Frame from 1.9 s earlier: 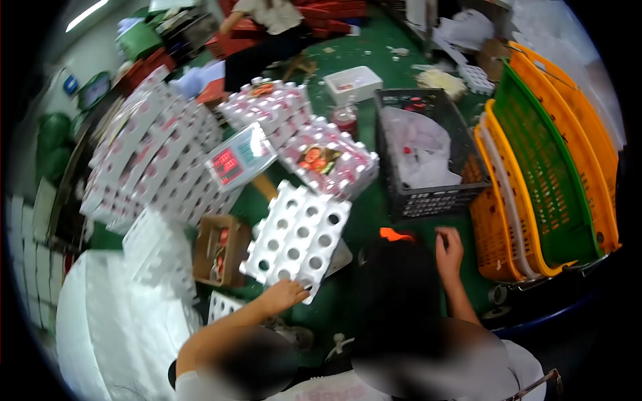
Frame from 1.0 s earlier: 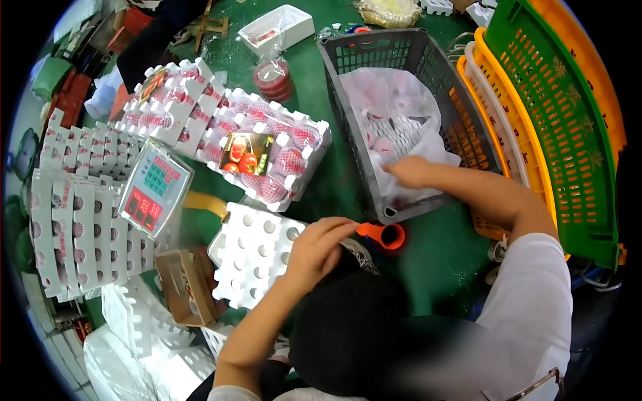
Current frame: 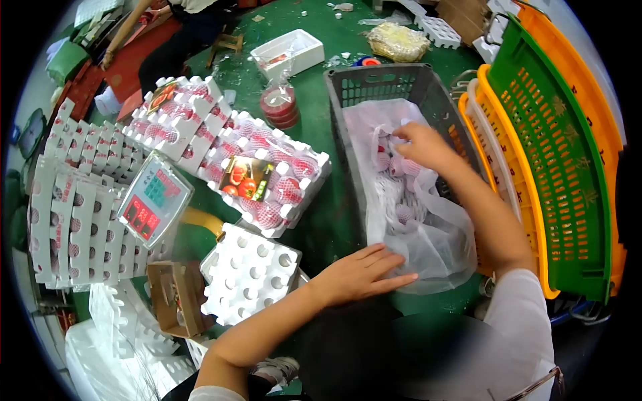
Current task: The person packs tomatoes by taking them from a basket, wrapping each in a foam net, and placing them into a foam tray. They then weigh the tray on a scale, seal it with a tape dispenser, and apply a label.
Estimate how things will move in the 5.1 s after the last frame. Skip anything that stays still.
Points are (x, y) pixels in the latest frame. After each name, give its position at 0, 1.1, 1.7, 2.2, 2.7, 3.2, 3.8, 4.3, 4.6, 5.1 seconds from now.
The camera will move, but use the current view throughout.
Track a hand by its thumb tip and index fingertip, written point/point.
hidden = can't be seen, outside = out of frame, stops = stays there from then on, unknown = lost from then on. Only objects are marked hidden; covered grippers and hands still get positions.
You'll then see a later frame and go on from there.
white foam tray: (251, 273) (251, 273) (251, 273) (250, 286) (249, 284) (241, 285) stops
translucent white plastic bag: (409, 200) (389, 182) stops
tomato in foam net: hidden (268, 285) (243, 292) (226, 245) (240, 242) stops
tomato in foam net: hidden hidden hidden hidden hidden (418, 149) (279, 271) (280, 266) (307, 269) (256, 249)
left hand: (383, 283)/(409, 275) (254, 275)/(266, 259) (239, 279)/(251, 267) (285, 304)/(281, 288) (276, 310)/(263, 291) (269, 298)/(256, 284) (270, 272)/(268, 250) (258, 256)/(285, 241) (279, 273)/(296, 258) (265, 254)/(243, 244)
right hand: (400, 148)/(401, 138) (261, 266)/(265, 265) (254, 304)/(227, 285) (230, 244)/(230, 238) (357, 156)/(365, 166) (425, 144)/(423, 137) (275, 256)/(273, 249) (276, 240)/(278, 231) (308, 289)/(297, 246) (401, 146)/(402, 127)

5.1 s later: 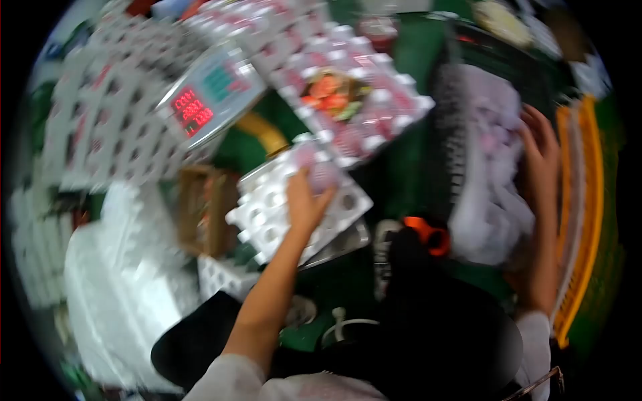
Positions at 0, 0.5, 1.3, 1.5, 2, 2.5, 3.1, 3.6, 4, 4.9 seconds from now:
white foam tray: (291, 204) (291, 204) (290, 216) stops
tomato in foam net: (322, 176) (326, 193) stops
tomato in foam net: hidden (507, 118) (499, 121) (499, 115) (157, 294) (178, 302) (180, 323) (204, 281) (193, 269) (203, 273)
left hand: (330, 186)/(308, 167) (329, 212)/(323, 187) (264, 243)/(252, 224) (247, 251)/(231, 233) (162, 343)/(163, 263) (163, 299)/(170, 266) (166, 301)/(178, 277) (166, 273)/(181, 251) (162, 290)/(165, 262) (185, 268)/(181, 245)
right hand: (524, 128)/(527, 109) (499, 127)/(516, 114) (498, 126)/(501, 125) (503, 126)/(502, 125) (170, 333)/(149, 288) (175, 310)/(125, 279) (107, 311)/(117, 303) (163, 260)/(167, 253) (172, 232)/(181, 226) (161, 246)/(172, 236)

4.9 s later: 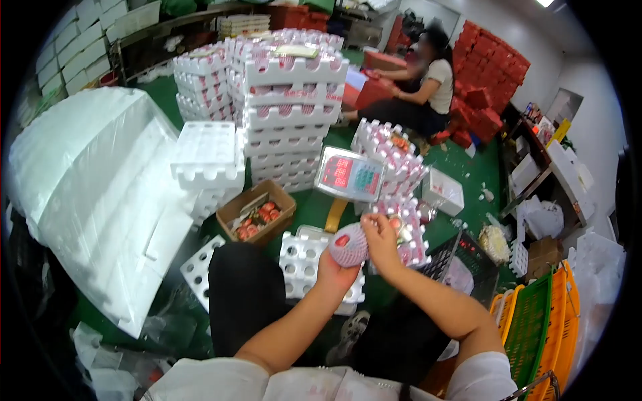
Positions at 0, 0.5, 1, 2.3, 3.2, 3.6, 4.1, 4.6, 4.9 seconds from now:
tomato in foam net: (349, 246) (357, 230) (344, 251) (334, 271) stops
tomato in foam net: hidden hidden hidden (442, 287) (360, 250) (333, 249) stops
tomato in foam net: hidden hidden hidden hidden hidden hidden hidden (452, 296) (408, 299)
left hand: (337, 236)/(351, 227) (338, 228)/(327, 215) (358, 260)/(344, 240) (341, 274)/(346, 264) (372, 261)/(364, 244) (341, 254)/(336, 241) (338, 258)/(342, 245) (396, 280)/(404, 265) (405, 287)/(408, 280)
right hand: (364, 220)/(362, 221) (356, 246)/(367, 207) (424, 246)/(422, 225) (438, 288)/(441, 290) (443, 276)/(447, 267) (458, 282)/(457, 280) (432, 324)/(437, 320) (451, 299)/(459, 279) (423, 286)/(420, 282)

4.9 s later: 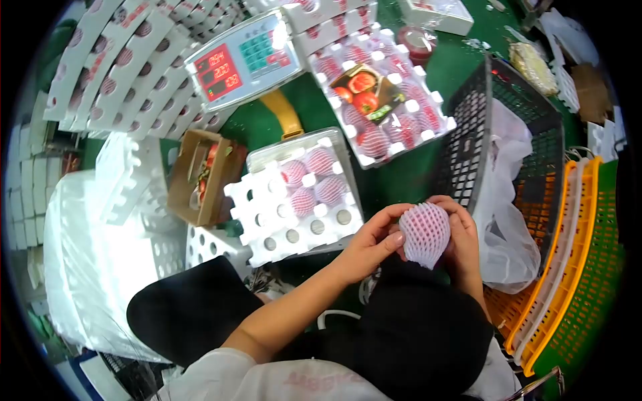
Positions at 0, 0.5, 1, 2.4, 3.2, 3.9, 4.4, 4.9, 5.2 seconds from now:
tomato in foam net: (424, 234) (378, 215) (382, 232) (353, 218) (342, 219) stops
tomato in foam net: hidden hidden hidden (518, 189) (317, 227) stops
tomato in foam net: hidden hidden hidden hidden hidden hidden (488, 154) (369, 207) (257, 186)
left hand: (402, 235)/(412, 205) (364, 223)/(370, 197) (373, 249)/(370, 205) (367, 228)/(366, 199) (321, 241)/(305, 218) (318, 239)/(309, 224) (341, 227)/(343, 211) (363, 228)/(359, 184) (263, 189)/(241, 180)
right hand: (443, 218)/(436, 205) (400, 214)/(388, 206) (387, 224)/(388, 215) (509, 205)/(521, 176) (477, 209)/(473, 208) (466, 193)/(466, 187) (479, 154)/(484, 149) (480, 163)/(470, 149) (497, 141)/(489, 140)

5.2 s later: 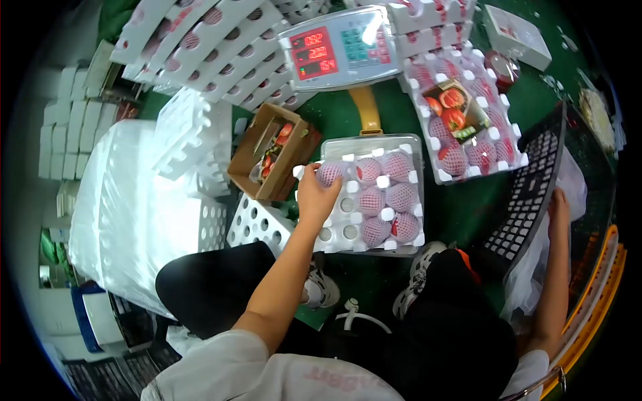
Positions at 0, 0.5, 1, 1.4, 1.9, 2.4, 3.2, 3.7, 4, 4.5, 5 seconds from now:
tomato in foam net: hidden (555, 212) (568, 204) (439, 230) (421, 240) (417, 239) (339, 208) stops
tomato in foam net: hidden hidden hidden hidden hidden hidden hidden hidden (585, 205) (457, 248) (304, 172)
left hand: (337, 179)/(315, 165) (341, 187)/(338, 166) (428, 219)/(435, 181) (429, 224)/(434, 200) (403, 210)/(427, 212) (403, 242)/(397, 210) (346, 221)/(337, 197) (346, 217)/(341, 198) (345, 212)/(347, 198) (449, 291)/(451, 225) (308, 183)/(294, 161)
right hand: (558, 187)/(551, 184) (558, 219)/(561, 211) (554, 227)/(578, 188) (455, 234)/(457, 212) (442, 222)/(444, 221) (412, 262)/(430, 219) (547, 199)/(550, 188) (544, 183)/(542, 182) (590, 200)/(581, 212) (506, 266)/(495, 236) (538, 281)/(533, 268)

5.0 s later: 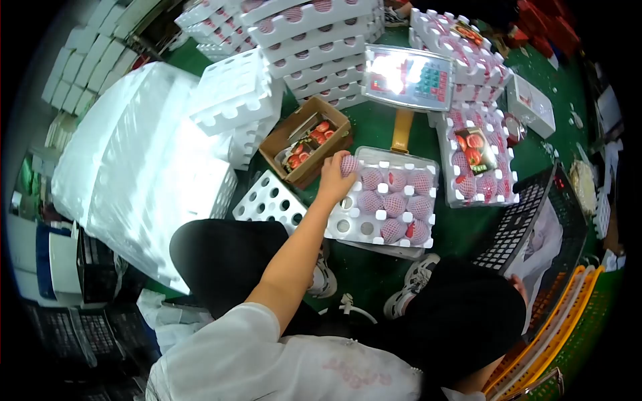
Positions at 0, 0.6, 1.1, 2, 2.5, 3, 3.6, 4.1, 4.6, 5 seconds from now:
white foam tray: (381, 204) (381, 204) (381, 204) (381, 204) (381, 204) (383, 200) (390, 194) stops
translucent white plastic bag: (537, 251) (537, 251) (537, 251) (537, 251) (537, 251) (537, 251) (537, 251) (520, 258) (548, 267) (537, 265)
tomato in foam net: hidden hidden (530, 250) (497, 245) (392, 199) (336, 198) (344, 199) (344, 199) hidden hidden
left hand: (353, 174)/(346, 153) (349, 181)/(352, 164) (422, 184)/(429, 176) (499, 259)/(499, 206) (376, 192)/(395, 185) (315, 186)/(327, 190) (324, 175)/(317, 166) (478, 202)/(486, 203) (530, 261)/(534, 258) (525, 180)/(527, 184)
right hand: (520, 284)/(515, 275) (529, 246)/(534, 244) (536, 246)/(543, 243) (516, 241)/(520, 238) (390, 227)/(383, 185) (338, 206)/(338, 190) (586, 175)/(587, 164) (546, 236)/(536, 233) (578, 242)/(572, 237) (549, 254)/(550, 257)

